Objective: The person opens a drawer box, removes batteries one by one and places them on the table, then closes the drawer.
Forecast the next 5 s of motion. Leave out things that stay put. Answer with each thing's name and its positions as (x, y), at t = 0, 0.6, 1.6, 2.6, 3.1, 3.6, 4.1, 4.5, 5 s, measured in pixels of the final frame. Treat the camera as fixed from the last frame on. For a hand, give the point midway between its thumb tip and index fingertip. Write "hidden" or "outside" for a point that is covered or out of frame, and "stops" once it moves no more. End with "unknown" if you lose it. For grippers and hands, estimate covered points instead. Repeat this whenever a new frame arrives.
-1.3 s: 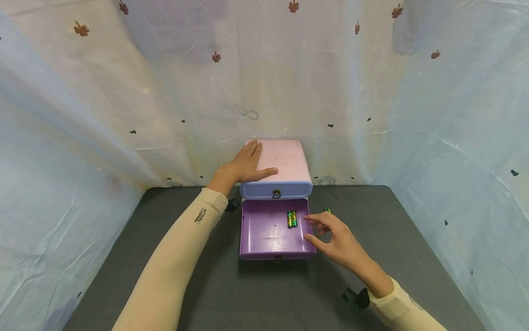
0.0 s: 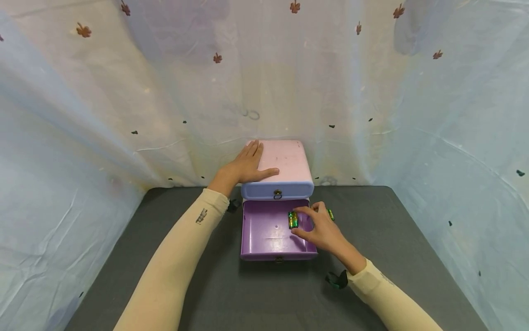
green and gold battery: (291, 221) (291, 221) (291, 221) (294, 222) (294, 222) (299, 220) (308, 219) (317, 220) (325, 225)
right hand: (290, 223) (288, 222) (288, 223) (290, 224) (290, 224) (295, 223) (305, 221) (314, 222) (322, 227)

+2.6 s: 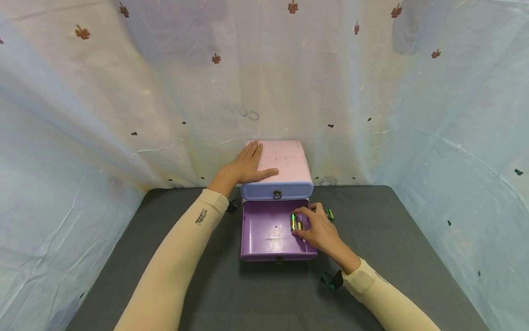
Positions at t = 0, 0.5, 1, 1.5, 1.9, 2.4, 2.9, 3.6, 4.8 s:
green and gold battery: (293, 222) (294, 222) (298, 220) (308, 218) (316, 220) (325, 224) (328, 228) stops
right hand: (290, 224) (290, 224) (294, 223) (304, 221) (313, 222) (322, 227) (325, 231) (329, 231) (330, 231)

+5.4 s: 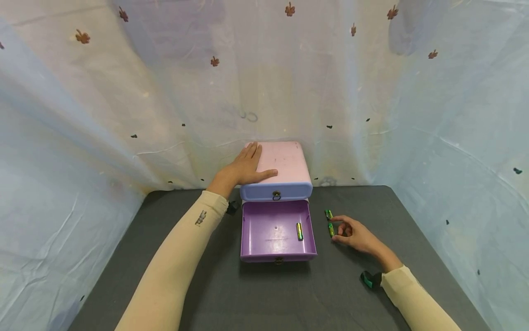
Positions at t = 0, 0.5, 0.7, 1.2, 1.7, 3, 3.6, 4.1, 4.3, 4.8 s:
right hand: (329, 230) (323, 228) (320, 227) (312, 227) (303, 230) (296, 232) stops

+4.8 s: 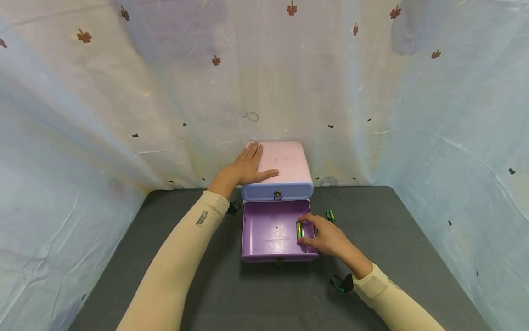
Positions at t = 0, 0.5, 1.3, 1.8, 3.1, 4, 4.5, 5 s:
green and gold battery: (300, 231) (301, 229) (309, 226) (316, 226) (331, 226) (337, 226) (338, 228) (336, 230)
right hand: (296, 233) (296, 232) (304, 229) (313, 229) (327, 229) (334, 228) stops

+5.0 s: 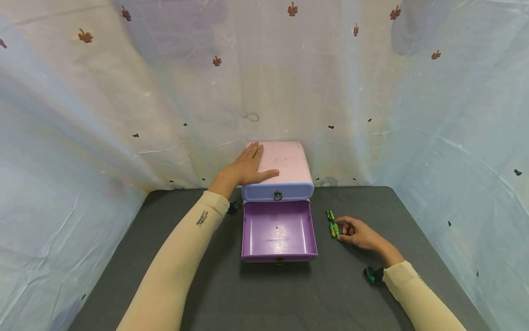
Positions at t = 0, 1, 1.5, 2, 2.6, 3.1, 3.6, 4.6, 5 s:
right hand: (334, 231) (335, 229) (333, 232) (327, 234) (324, 239) (318, 253) (307, 271) (286, 277) (282, 276)

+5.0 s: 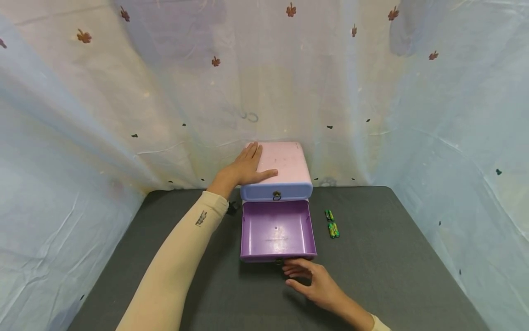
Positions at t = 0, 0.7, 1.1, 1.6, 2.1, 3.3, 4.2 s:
purple plastic drawer with ring pull: (278, 233) (277, 233) (277, 232) (278, 231) (278, 227) (277, 218) (276, 213)
right hand: (281, 276) (277, 275) (276, 271) (276, 269) (276, 262) (274, 249) (273, 239)

